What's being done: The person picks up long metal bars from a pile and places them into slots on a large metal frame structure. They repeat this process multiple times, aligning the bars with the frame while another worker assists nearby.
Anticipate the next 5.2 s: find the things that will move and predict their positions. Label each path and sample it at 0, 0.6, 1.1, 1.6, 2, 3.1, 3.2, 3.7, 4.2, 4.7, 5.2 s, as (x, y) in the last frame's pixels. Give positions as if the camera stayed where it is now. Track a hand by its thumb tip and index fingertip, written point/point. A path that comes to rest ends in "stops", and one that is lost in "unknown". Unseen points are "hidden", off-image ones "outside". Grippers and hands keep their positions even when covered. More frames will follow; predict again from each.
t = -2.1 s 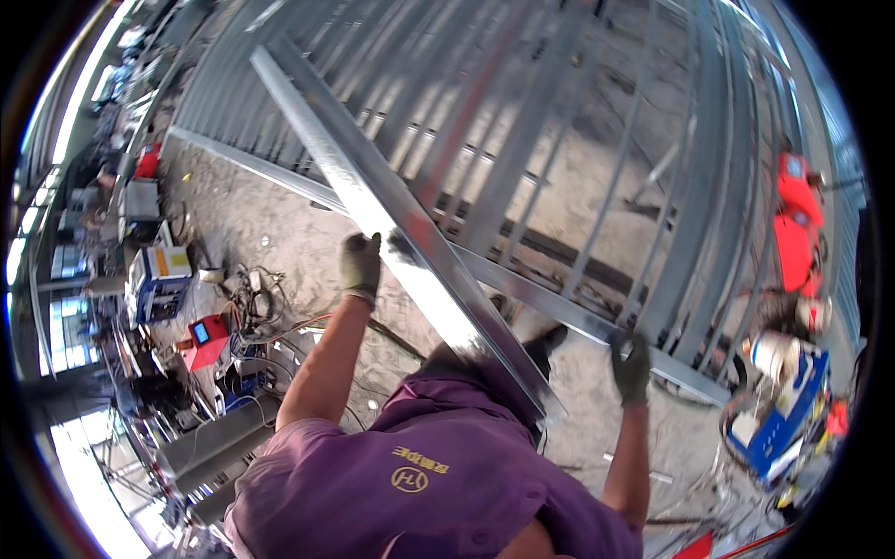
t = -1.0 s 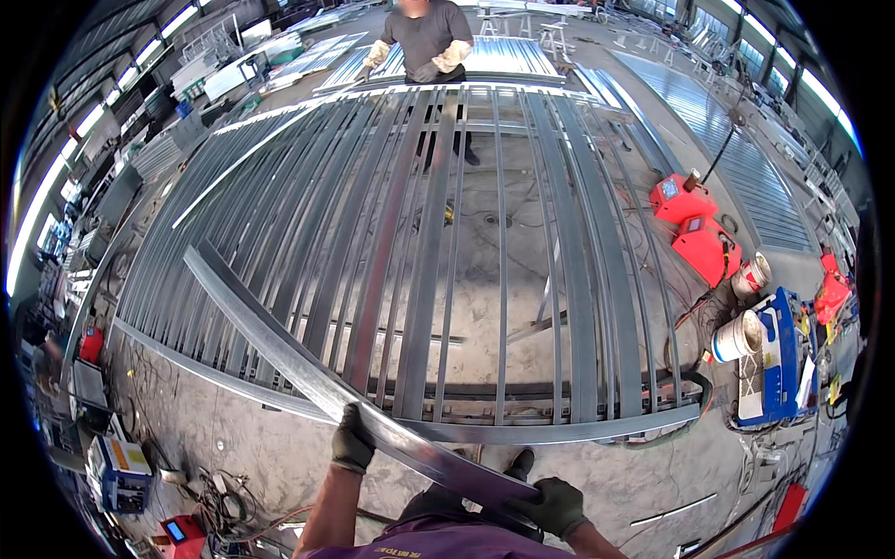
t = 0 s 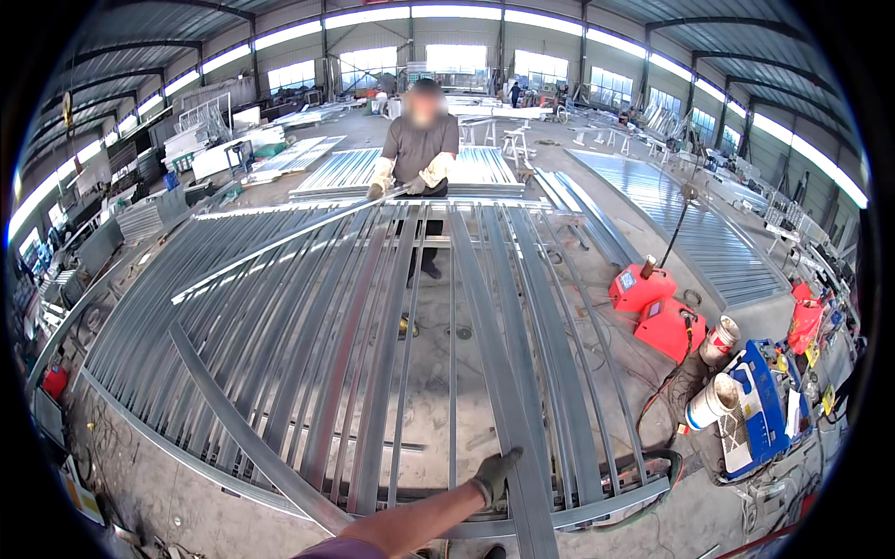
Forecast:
long galvanized metal bar: (496, 366) (500, 366) (479, 365) (477, 371) (476, 370) (476, 368) (475, 368) (470, 367) (469, 363) (479, 434) (488, 442)
left hand: (521, 449)/(522, 457) (504, 377)/(506, 379) (486, 402)/(484, 401) (470, 448)/(464, 455) (472, 455)/(465, 460) (474, 457)/(474, 461) (474, 457)/(475, 461) (473, 456)/(473, 461) (482, 451)/(474, 461) (376, 468)/(378, 453) (284, 526)/(270, 525)
right hand: outside (518, 494)/(528, 501) (489, 479)/(510, 485) (479, 485)/(495, 490) (477, 487)/(504, 483) (482, 486)/(498, 485) (483, 486)/(498, 486) (484, 488)/(494, 484) (489, 489)/(497, 484) (496, 475)/(507, 469) (501, 473)/(505, 473)

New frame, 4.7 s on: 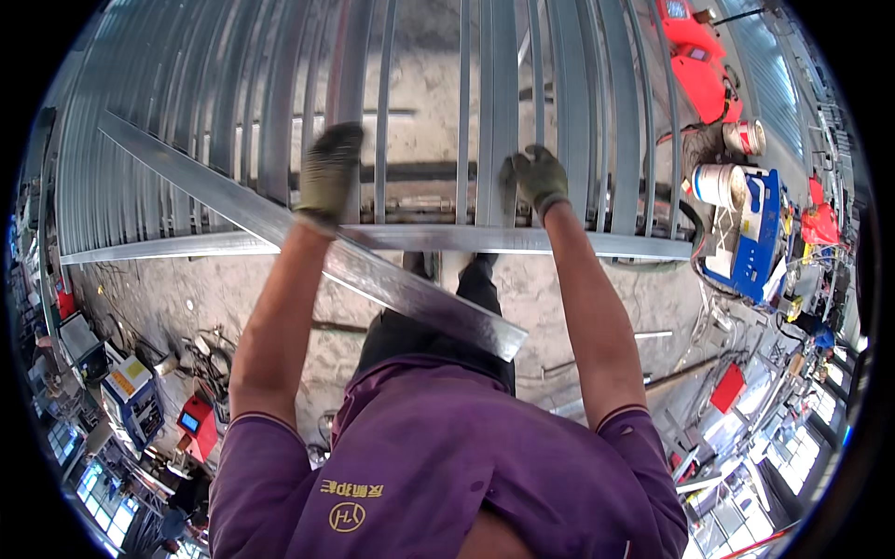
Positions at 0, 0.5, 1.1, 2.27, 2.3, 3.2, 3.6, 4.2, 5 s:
long galvanized metal bar: (499, 98) (514, 112) outside stops
long galvanized metal bar: (287, 231) (287, 231) (249, 222) (322, 74) (362, 58) outside (449, 82) (449, 81) (388, 11)
left hand: (355, 150)/(356, 127) (260, 268)/(248, 272) (283, 264)/(290, 274) (368, 112)/(393, 113) (386, 98)/(411, 101) (458, 42)/(454, 39) (265, 155)/(250, 152) (246, 201)/(227, 208) (252, 205)/(228, 211)
right hand: (516, 159)/(527, 152) (520, 156)/(522, 156) (472, 237)/(478, 220) (521, 371)/(533, 359) (521, 366)/(532, 356) (444, 165)/(466, 177) (443, 176)/(463, 172) (450, 181)/(458, 175) (417, 140)/(435, 109)

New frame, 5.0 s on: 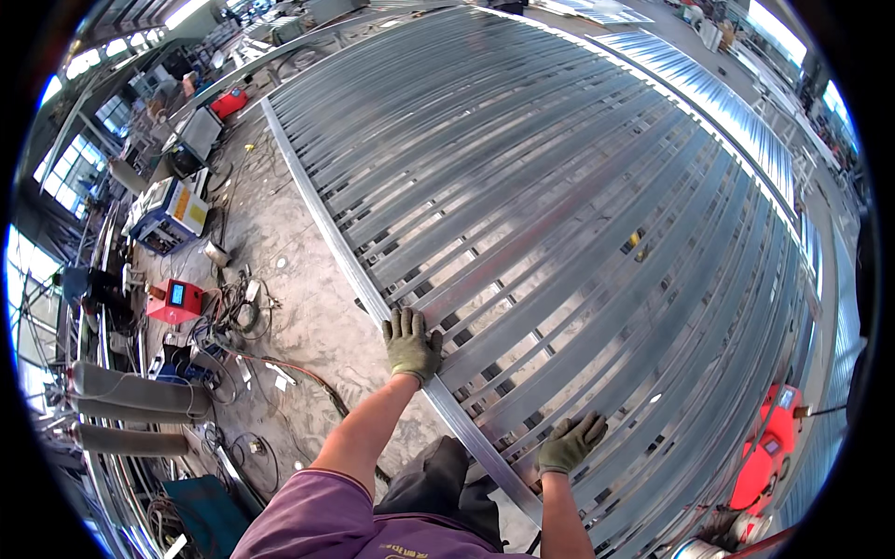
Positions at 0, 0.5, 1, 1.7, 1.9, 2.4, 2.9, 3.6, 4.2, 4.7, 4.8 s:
left hand: (437, 334)/(417, 312) (442, 334)/(421, 312) (394, 286)/(370, 266) (353, 246)/(330, 262) stops
right hand: (568, 421)/(597, 414) (574, 417)/(600, 413) (544, 426)/(573, 429) (517, 430)/(551, 436) (518, 428)/(550, 434) (516, 428)/(548, 433) stops

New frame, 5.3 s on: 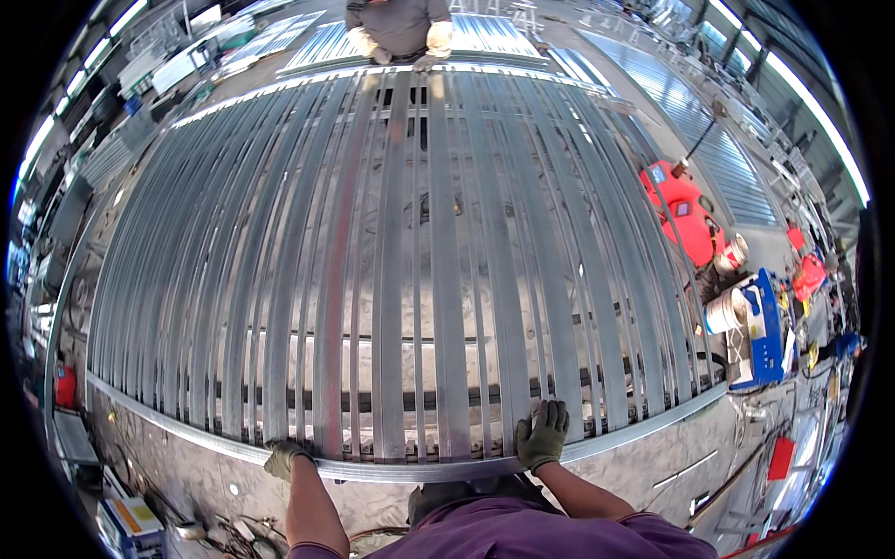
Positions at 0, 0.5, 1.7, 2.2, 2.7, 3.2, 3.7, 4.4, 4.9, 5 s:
right hand: (524, 425)/(548, 403) (527, 423)/(549, 401) (523, 415)/(538, 398) (524, 412)/(542, 390) (580, 407)/(592, 390) (656, 401)/(667, 393) (657, 405)/(667, 397) (354, 461)/(355, 444) (241, 433)/(237, 419) (235, 420)/(233, 407)

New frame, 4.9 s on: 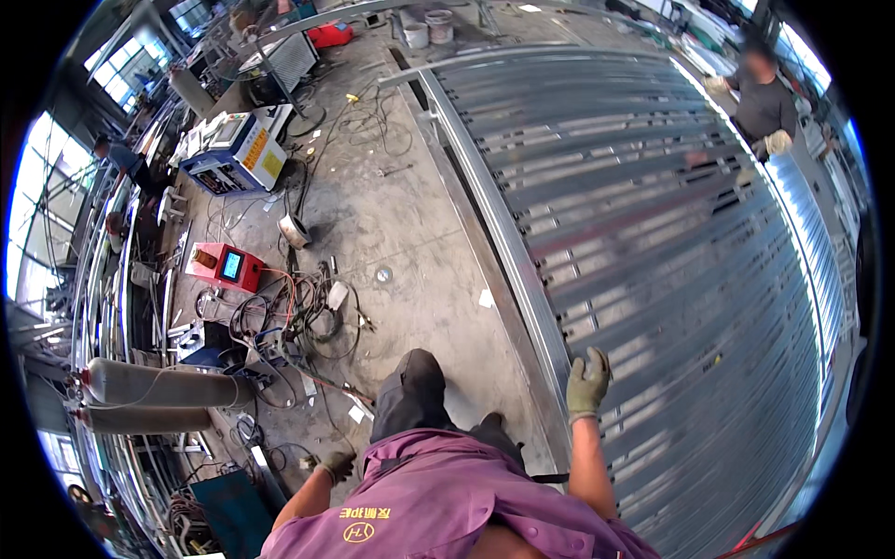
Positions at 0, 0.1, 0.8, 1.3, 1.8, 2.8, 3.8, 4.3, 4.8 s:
long galvanized metal bar: hidden hidden hidden (492, 81) (492, 81) (465, 98) (451, 36) (387, 45) (417, 50)
left hand: (354, 450)/(355, 459) (361, 448)/(361, 456) (305, 222)/(307, 228) (285, 237)/(283, 243) (303, 98)/(303, 102) (434, 123)/(432, 113) (397, 72)/(397, 78) (362, 43)/(352, 60) (418, 35)/(428, 48)
right hand: (582, 360)/(593, 351) (587, 346)/(597, 337) (473, 165)/(482, 158) (439, 82)/(456, 77) (447, 91)/(470, 92) (465, 98)/(478, 102) (459, 92)/(476, 92) (343, 51)/(354, 52) (355, 34)/(362, 36)

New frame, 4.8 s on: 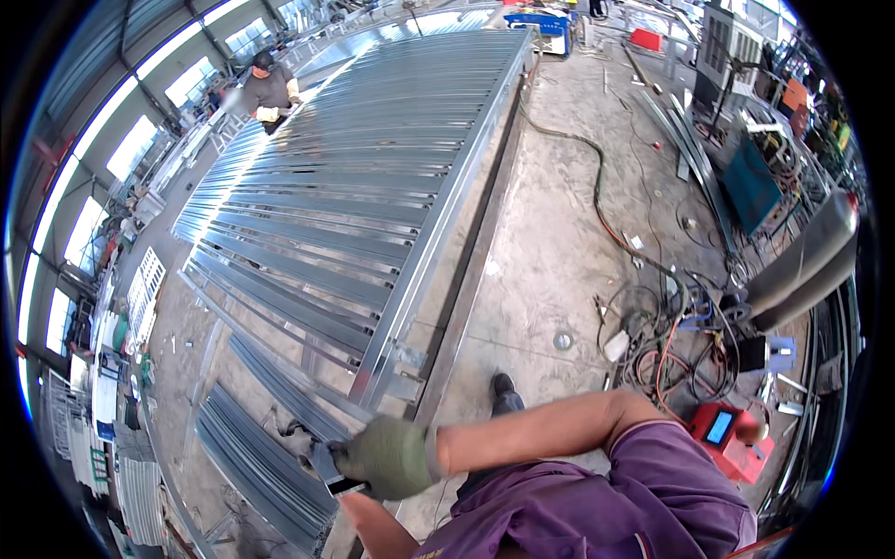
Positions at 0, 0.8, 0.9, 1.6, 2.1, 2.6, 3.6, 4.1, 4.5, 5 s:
long galvanized metal bar: (322, 461) (435, 223) (441, 195) (474, 94) (480, 51) (486, 36) (465, 27) (466, 25) (463, 30) (465, 34)
left hand: (298, 452)/(314, 424) (361, 223)/(375, 211) (389, 189)/(403, 179) (554, 67)/(558, 68) (538, 60)/(541, 62) (497, 40)/(500, 44) (509, 74)/(504, 81) stops
right hand: (374, 479)/(371, 465) (583, 151)/(574, 152) (588, 136)/(580, 136) (640, 106)/(641, 104) (630, 99)/(633, 101) (572, 45)/(581, 49) (507, 29)/(514, 30) (510, 29)/(516, 31) (504, 31)/(511, 34) (505, 35)/(512, 39)

